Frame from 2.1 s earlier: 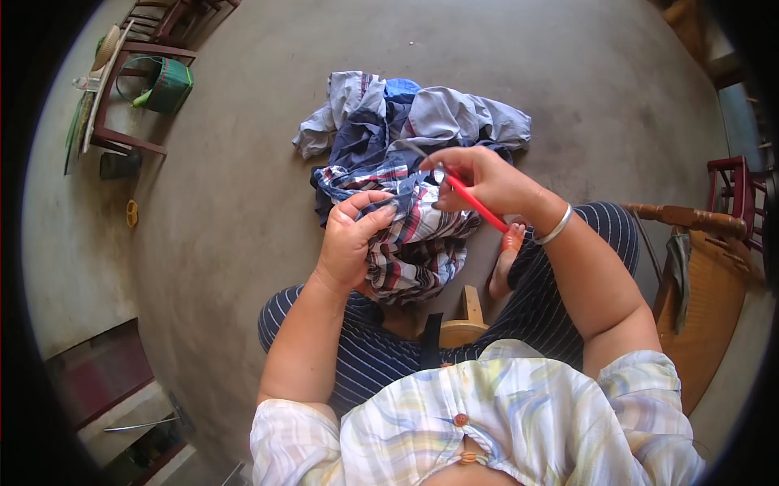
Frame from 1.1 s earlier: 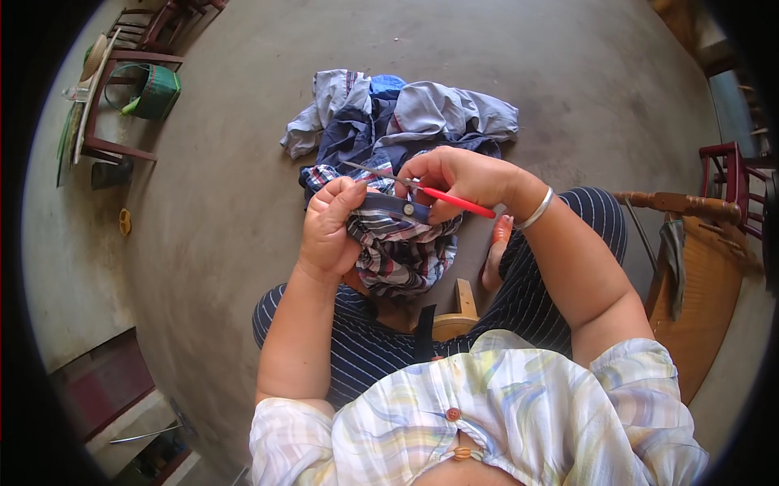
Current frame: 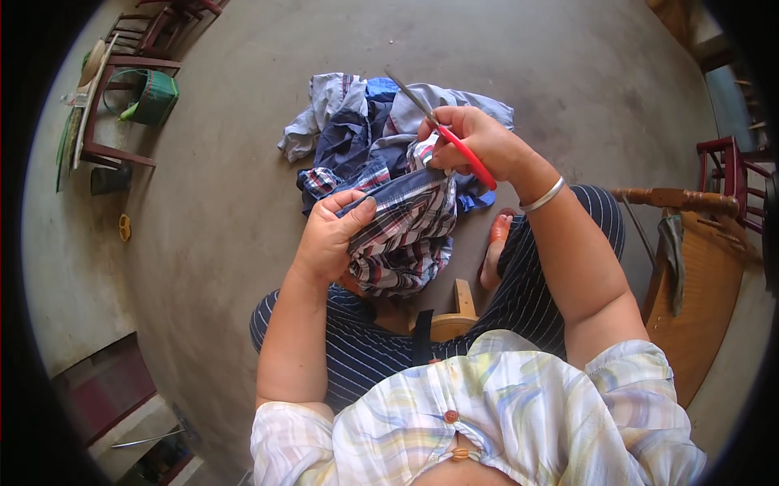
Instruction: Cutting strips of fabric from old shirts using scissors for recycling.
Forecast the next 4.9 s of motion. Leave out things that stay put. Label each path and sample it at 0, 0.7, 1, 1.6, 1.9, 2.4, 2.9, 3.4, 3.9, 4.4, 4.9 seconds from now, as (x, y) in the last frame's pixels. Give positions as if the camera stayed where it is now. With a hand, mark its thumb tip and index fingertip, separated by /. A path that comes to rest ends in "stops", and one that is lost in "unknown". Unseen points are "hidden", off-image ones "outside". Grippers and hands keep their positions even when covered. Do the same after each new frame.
red-handled scissors: (446, 132) (415, 194) (419, 194) (414, 202) (414, 205) (431, 202) (417, 200) (431, 170) (435, 157) (418, 191) (422, 194)
plaid shirt: (399, 231) (382, 237) (386, 236) (390, 242) (392, 244) (401, 240) (394, 248) (393, 238) (396, 234) (389, 235) (391, 239)
left hand: (372, 204)/(376, 201) (362, 189)/(367, 181) (367, 195)/(373, 184) (378, 210)/(384, 196) (381, 212)/(388, 200) (386, 228)/(396, 220) (391, 220)/(395, 217) (376, 201)/(376, 173) (362, 185)/(371, 189) (366, 189)/(373, 177) (376, 201)/(381, 190)
right hand: (435, 161)/(426, 141) (431, 200)/(408, 167) (430, 202)/(413, 168) (425, 214)/(402, 174) (426, 211)/(401, 173) (435, 216)/(413, 176) (425, 223)/(397, 196) (433, 197)/(413, 181) (427, 170)/(424, 148) (433, 197)/(415, 168) (436, 207)/(417, 174)

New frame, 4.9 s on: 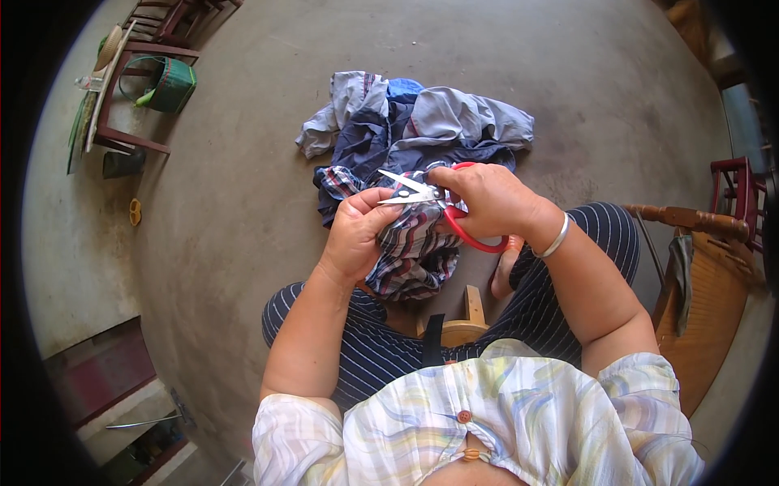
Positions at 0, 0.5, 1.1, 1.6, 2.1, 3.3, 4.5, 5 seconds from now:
red-handled scissors: (443, 202) (445, 213) (439, 212) (454, 168) (387, 248) (355, 219) (337, 246) (330, 247)
plaid shirt: (410, 245) (413, 248) (411, 251) (407, 251) (390, 216) (387, 168) (379, 190) (357, 182)
grey and navy jacket: (413, 124) (413, 124) (413, 124) (413, 124) (394, 136) (410, 151) (363, 136) (363, 136)
left hand: (397, 207)/(403, 195) (399, 219)/(403, 204) (403, 233)/(408, 226) (407, 226)/(408, 225) (383, 215)/(396, 213) (354, 202)/(367, 202) (324, 239)/(331, 236) (322, 239)/(329, 237)
right hand: (456, 216)/(439, 181) (448, 238)/(441, 198) (450, 225)/(438, 195) (459, 204)/(462, 166) (429, 134)/(420, 126) (408, 160)/(408, 159) (427, 48)/(429, 48) (326, 94)/(323, 98)

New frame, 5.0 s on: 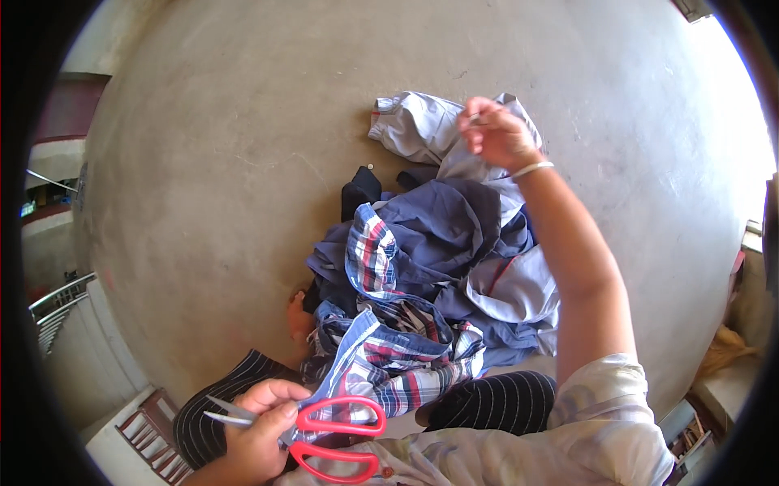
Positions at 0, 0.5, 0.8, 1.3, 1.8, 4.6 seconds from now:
red-handled scissors: (299, 434) (277, 445) (273, 435) (304, 453) (369, 351) hidden
plaid shirt: (396, 346) (355, 346) (349, 339) (381, 369) (426, 373) (430, 485)
small pale button: (370, 166) (396, 172) (420, 177) (483, 193) hidden hidden
left hand: (293, 408)/(303, 395) (267, 426)/(283, 417) (263, 412)/(282, 406) (314, 430)/(334, 420) (384, 338)/(401, 327) unknown
right hand: (486, 117)/(475, 116) (380, 162)/(382, 161) (378, 163)/(384, 160) (519, 160)/(475, 153) outside outside

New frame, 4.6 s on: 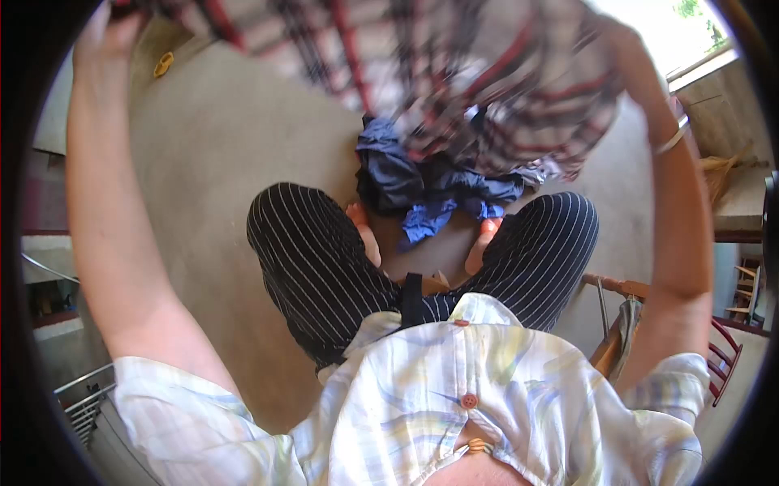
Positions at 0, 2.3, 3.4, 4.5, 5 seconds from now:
red-handled scissors: hidden (385, 122) (483, 206) (513, 213) (735, 212)
plaid shirt: (450, 73) (481, 149) (533, 176) (449, 216) (495, 198)
right hand: (567, 75)/(562, 63) (595, 256)/(594, 259) (523, 242)/(552, 201) (487, 220)/(498, 171) (731, 206)/(728, 171)

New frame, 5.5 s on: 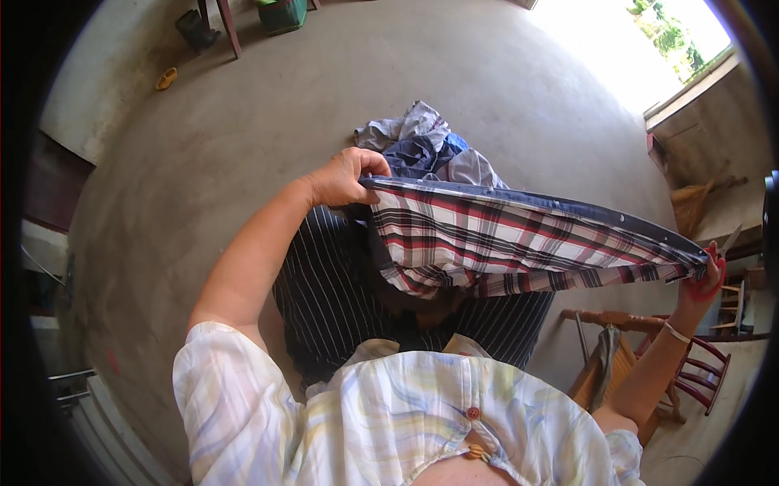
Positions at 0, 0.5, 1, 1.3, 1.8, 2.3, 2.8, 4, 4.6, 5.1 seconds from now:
red-handled scissors: (713, 265) (690, 275) (658, 310) (657, 324) (651, 266) (657, 123) (680, 123) (547, 288) (483, 304) (467, 302)
plaid shirt: (499, 241) (459, 192) (482, 182) (525, 188) (531, 227) (510, 145) (483, 63) (420, 184) (440, 191) (447, 192)
left hand: (380, 201)/(384, 185) (334, 73)/(339, 72) (376, 6)/outside outside (508, 89)/(515, 65) (460, 239)/(442, 199) (325, 7)/outside (473, 248)/(481, 249) (461, 235)/(474, 235) (452, 247)/(452, 243)
right hand: (703, 270)/(709, 259) (675, 280)/(680, 269) (661, 299)/(662, 280) (650, 331)/(660, 298) (648, 264)/(644, 246) (636, 102)/(621, 76) (648, 101)/(649, 92) (543, 281)/(539, 278) (480, 295)/(472, 303) (462, 294)/(452, 299)

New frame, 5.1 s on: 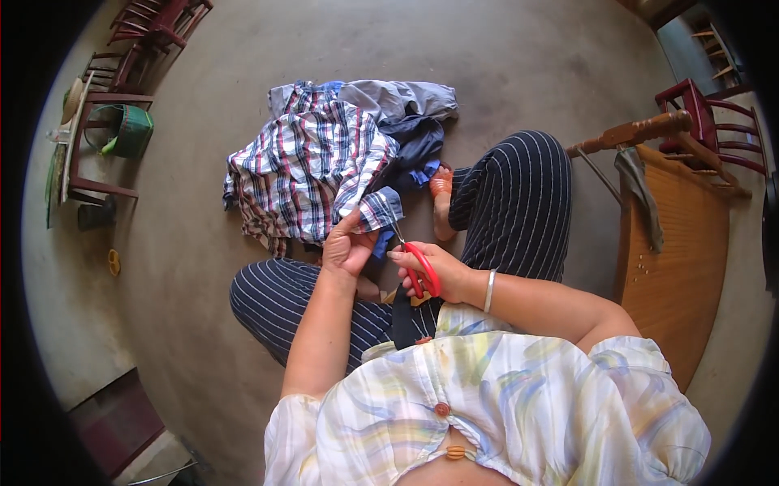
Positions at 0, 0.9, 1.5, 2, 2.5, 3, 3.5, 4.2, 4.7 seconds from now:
red-handled scissors: (410, 253) (407, 248) (406, 247) (440, 229) (398, 214) (369, 202) (375, 212) (388, 154) (337, 142)
plaid shirt: (310, 168) (307, 175) (309, 174) (304, 172) (273, 161) (266, 169) (254, 168) (247, 156) (243, 164)
left hand: (359, 210)/(360, 203) (374, 216)/(371, 213) (375, 216)/(375, 214) (352, 215)/(349, 207) (270, 183)/(266, 175) (289, 196)/(288, 189) (231, 196)/(226, 181) (247, 195)/(243, 181) (267, 182)/(264, 171)
right hand: (395, 253)/(397, 259) (395, 243)/(394, 258) (398, 241)/(397, 260) (423, 236)/(424, 233) (397, 238)/(409, 222) (374, 208)/(372, 201) (378, 216)/(380, 207) (388, 158)/(388, 151) (291, 151)/(291, 186)

